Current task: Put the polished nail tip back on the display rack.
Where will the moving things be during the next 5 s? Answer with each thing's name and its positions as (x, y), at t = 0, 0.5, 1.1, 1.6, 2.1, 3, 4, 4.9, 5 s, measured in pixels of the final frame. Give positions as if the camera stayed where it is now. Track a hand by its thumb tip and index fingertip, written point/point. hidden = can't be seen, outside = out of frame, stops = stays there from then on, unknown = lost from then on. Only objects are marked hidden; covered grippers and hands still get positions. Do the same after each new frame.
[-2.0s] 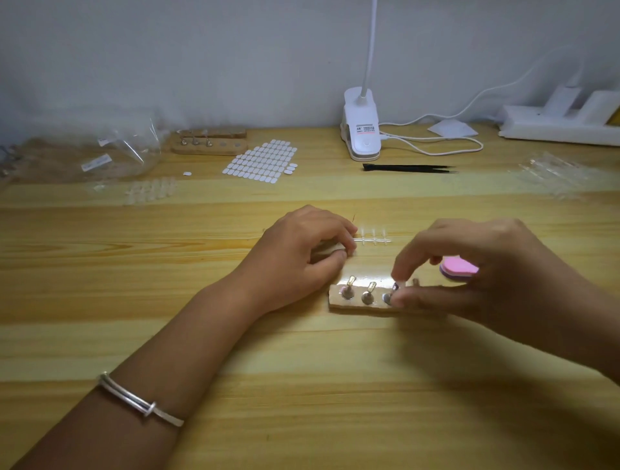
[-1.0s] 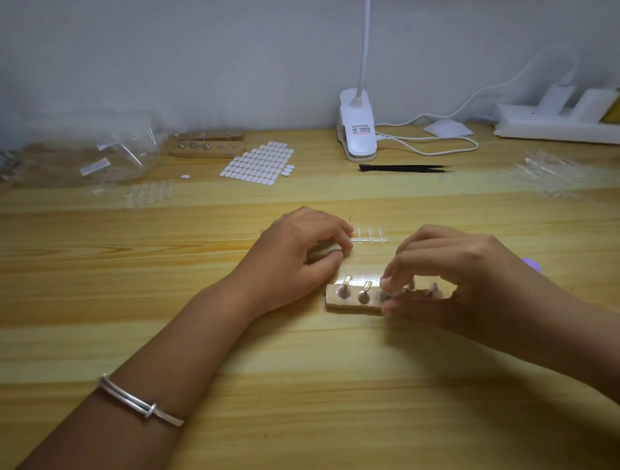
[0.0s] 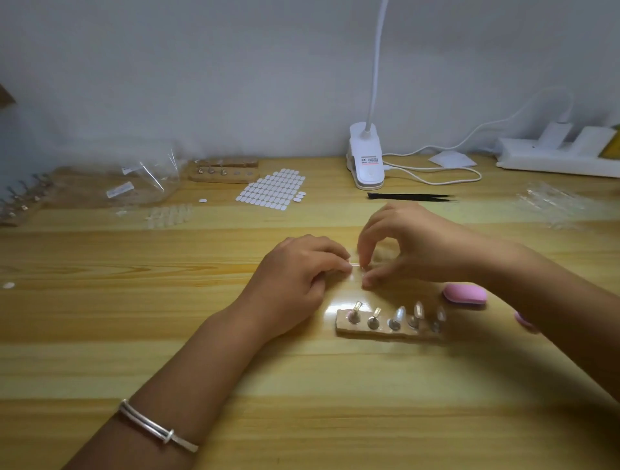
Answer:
clear plastic nail tip strip: (362, 265) (363, 267) (372, 261) stops
clear nail tip: hidden (356, 262) (374, 239) (386, 297) (368, 309) (372, 316) (376, 306) (379, 309) (381, 311)
left hand: (321, 272)/(349, 271) (323, 273)/(350, 271) (332, 269)/(353, 270) (371, 321)/(377, 299) (376, 326)/(373, 312) (375, 327)/(374, 316) (387, 314)/(373, 309) (390, 307)/(378, 312) (394, 317)/(379, 298)
right hand: (357, 286)/(358, 266) (358, 261)/(361, 257) (375, 239)/(378, 236) (390, 314)/(408, 313) (371, 324)/(386, 326) (376, 322)/(383, 324) (371, 304)/(377, 320) (396, 271)/(393, 288) (416, 280)/(402, 296)

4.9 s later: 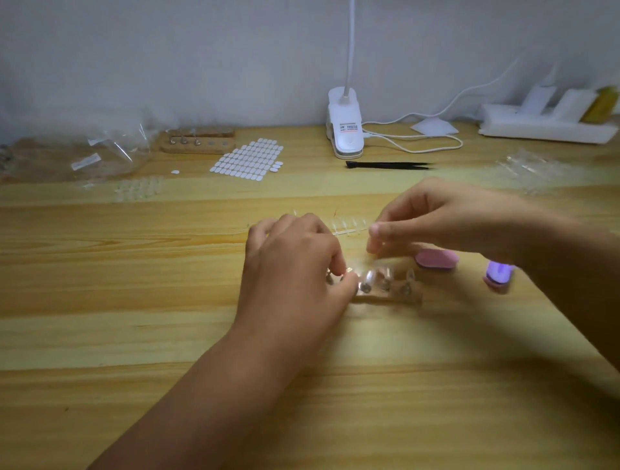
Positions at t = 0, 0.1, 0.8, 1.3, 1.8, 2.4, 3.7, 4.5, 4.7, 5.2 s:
clear plastic nail tip strip: (349, 229) (349, 229) (349, 229) (349, 229) (349, 229) (349, 229) hidden (333, 234) (351, 239) (351, 239)
metal nail tip holder: (330, 278) (330, 278) (330, 278) (330, 278) (330, 278) (330, 278) (330, 278) (330, 278) (330, 278) (333, 262)
clear nail tip: hidden hidden hidden hidden hidden hidden hidden (329, 222) (327, 207) (338, 269)
left hand: (360, 271)/(346, 275) (363, 281)/(348, 262) (382, 282)/(377, 277) (382, 282)/(378, 278) (382, 282)/(380, 279) (390, 281)/(374, 277) (354, 285)/(337, 232) (357, 285)/(331, 236) (355, 285)/(335, 241) (340, 280)/(339, 278)
right hand: (364, 233)/(363, 252) (381, 240)/(371, 259) (376, 265)/(385, 271) (371, 273)/(373, 280) (376, 275)/(377, 280) (367, 283)/(366, 288) (321, 254)/(319, 233) (327, 219)/(334, 216) (330, 210)/(347, 204) (341, 292)/(345, 271)

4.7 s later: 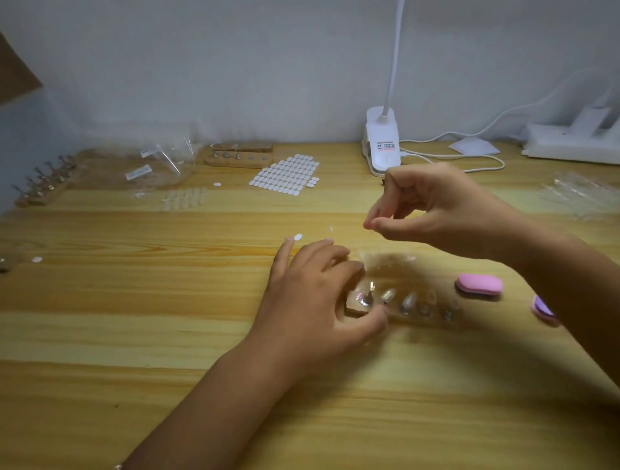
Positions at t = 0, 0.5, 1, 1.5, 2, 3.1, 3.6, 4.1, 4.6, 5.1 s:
metal nail tip holder: (367, 298) (373, 282) (380, 264) (381, 262) (371, 265) (430, 305) (432, 324) (434, 334) (421, 319) (356, 263)
clear nail tip: (367, 227) (380, 291) (384, 260) (384, 258) (372, 262) (424, 293) (423, 311) (425, 319) (414, 308) (391, 302)
left hand: (394, 307)/(372, 260) (378, 300)/(376, 299) (380, 268)/(386, 259) (381, 270)/(388, 253) (379, 275)/(387, 262) (444, 317)/(429, 295) (440, 336)/(438, 319) (444, 344)/(437, 323) (433, 330)/(427, 319) (360, 253)/(372, 288)
right hand: (370, 230)/(388, 225) (384, 315)/(386, 293) (374, 283)/(385, 255) (380, 281)/(382, 248) (366, 287)/(385, 266) (468, 333)/(452, 318) (453, 330)/(432, 305) (460, 336)/(432, 313) (438, 326)/(421, 311) (348, 268)/(350, 251)

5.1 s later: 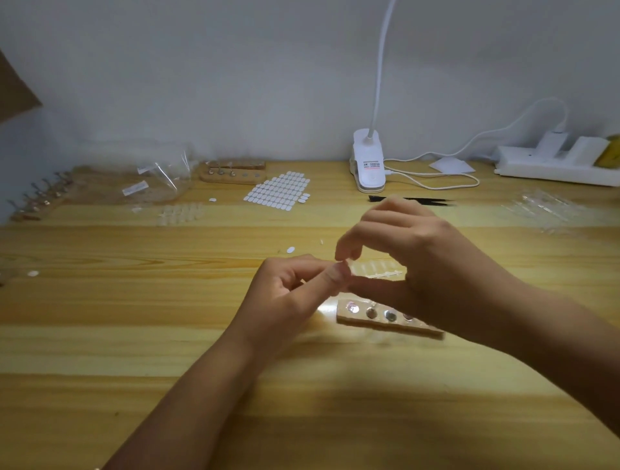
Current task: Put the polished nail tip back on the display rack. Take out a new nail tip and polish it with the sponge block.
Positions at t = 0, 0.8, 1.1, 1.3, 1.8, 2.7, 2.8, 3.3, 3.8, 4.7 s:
pink and purple sponge block: (458, 291) (458, 291) (458, 291) (458, 291) (458, 291) (464, 296) (462, 295) (469, 298) (470, 300) (471, 306)
clear plastic nail tip strip: (376, 270) (376, 270) (376, 270) (363, 267) (378, 244) stops
metal nail tip holder: (345, 272) (355, 311) (358, 316) stops
metal nail tip holder: (431, 321) (431, 321) (431, 321) (431, 321) (431, 321) hidden hidden hidden (445, 333) (450, 362)
clear nail tip: (378, 308) (353, 302) (361, 306) stops
clear nail tip: hidden hidden (436, 310) (436, 310) (436, 310) hidden hidden hidden (443, 326) (454, 339)
left hand: (349, 263)/(359, 295) (355, 309)/(355, 302) (354, 313)/(355, 307) (359, 320)/(358, 312) (367, 315)/(370, 311) (458, 303)/(444, 289) (460, 307)/(443, 291) (446, 303)/(445, 313) (458, 340)/(466, 333) (460, 381)/(458, 332)
right hand: (338, 277)/(340, 262) (352, 310)/(344, 300) (395, 249)/(385, 244) (378, 272)/(375, 264) (454, 277)/(444, 268) (469, 321)/(468, 303) (469, 321)/(468, 304) (467, 318)/(466, 303) (465, 338)/(442, 309) (459, 345)/(453, 341)

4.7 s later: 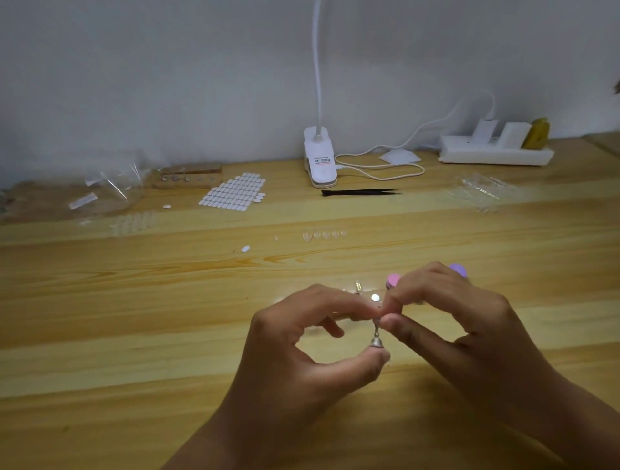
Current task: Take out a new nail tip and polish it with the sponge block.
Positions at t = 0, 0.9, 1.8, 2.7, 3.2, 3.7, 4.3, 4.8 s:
pink and purple sponge block: (394, 281) (405, 287) (379, 303) (391, 310) (396, 318) (393, 305) (373, 305) (438, 248)
metal nail tip holder: (376, 333) (361, 320) (366, 323) (366, 307) (363, 303) (366, 306) (352, 302) (343, 299)
clear nail tip: (377, 312) (360, 304) hidden (374, 302) (372, 298) (375, 302) (396, 331) (412, 353)
left hand: (386, 350)/(381, 306) (375, 344)/(365, 300) (384, 347)/(376, 303) (376, 323)/(385, 291) (372, 321)/(385, 294) (376, 325)/(386, 296) (366, 326)/(375, 311) (348, 313)/(359, 300)
right hand: (385, 318)/(382, 315) (400, 298)/(393, 281) (390, 302)/(380, 277) (394, 317)/(395, 290) (395, 314)/(399, 302) (394, 308)/(397, 283) (388, 302)/(372, 284) (429, 252)/(436, 234)

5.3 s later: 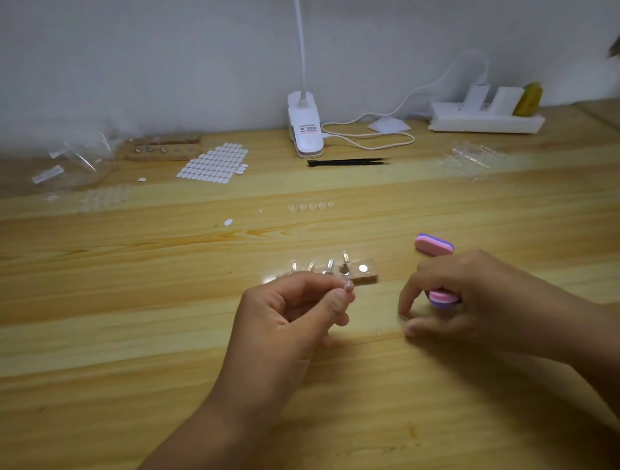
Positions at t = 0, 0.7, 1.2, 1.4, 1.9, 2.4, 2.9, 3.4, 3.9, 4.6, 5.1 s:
pink and purple sponge block: (444, 298) (426, 284) (421, 287) (417, 294) (428, 253) (367, 278) (358, 286) (359, 284) (379, 261) (416, 261) (426, 292)
metal nail tip holder: (348, 289) (357, 301) (364, 310) (366, 317) (351, 296) (348, 293) (345, 288) (343, 284) (340, 280) (348, 285) (330, 278)
clear nail tip: (405, 322) (373, 298) (368, 307) (369, 314) (353, 294) (351, 291) (348, 287) (346, 283) (344, 279) (355, 282) (335, 374)
left hand: (356, 295)/(355, 288) (356, 304)/(365, 297) (366, 313)/(377, 310) (366, 314)/(377, 308) (353, 299)/(358, 300) (350, 298)/(357, 299) (348, 295)/(356, 285) (350, 291)/(352, 284) (350, 286)/(348, 282) (352, 289)/(355, 286) (335, 283)/(341, 275)
right hand: (399, 335)/(402, 323) (376, 304)/(377, 312) (375, 306)/(373, 320) (371, 305)/(374, 326) (413, 266)/(408, 250) (378, 282)/(359, 257) (378, 287)/(361, 264) (376, 286)/(364, 264) (387, 268)/(380, 245) (414, 276)/(405, 249) (377, 307)/(369, 304)

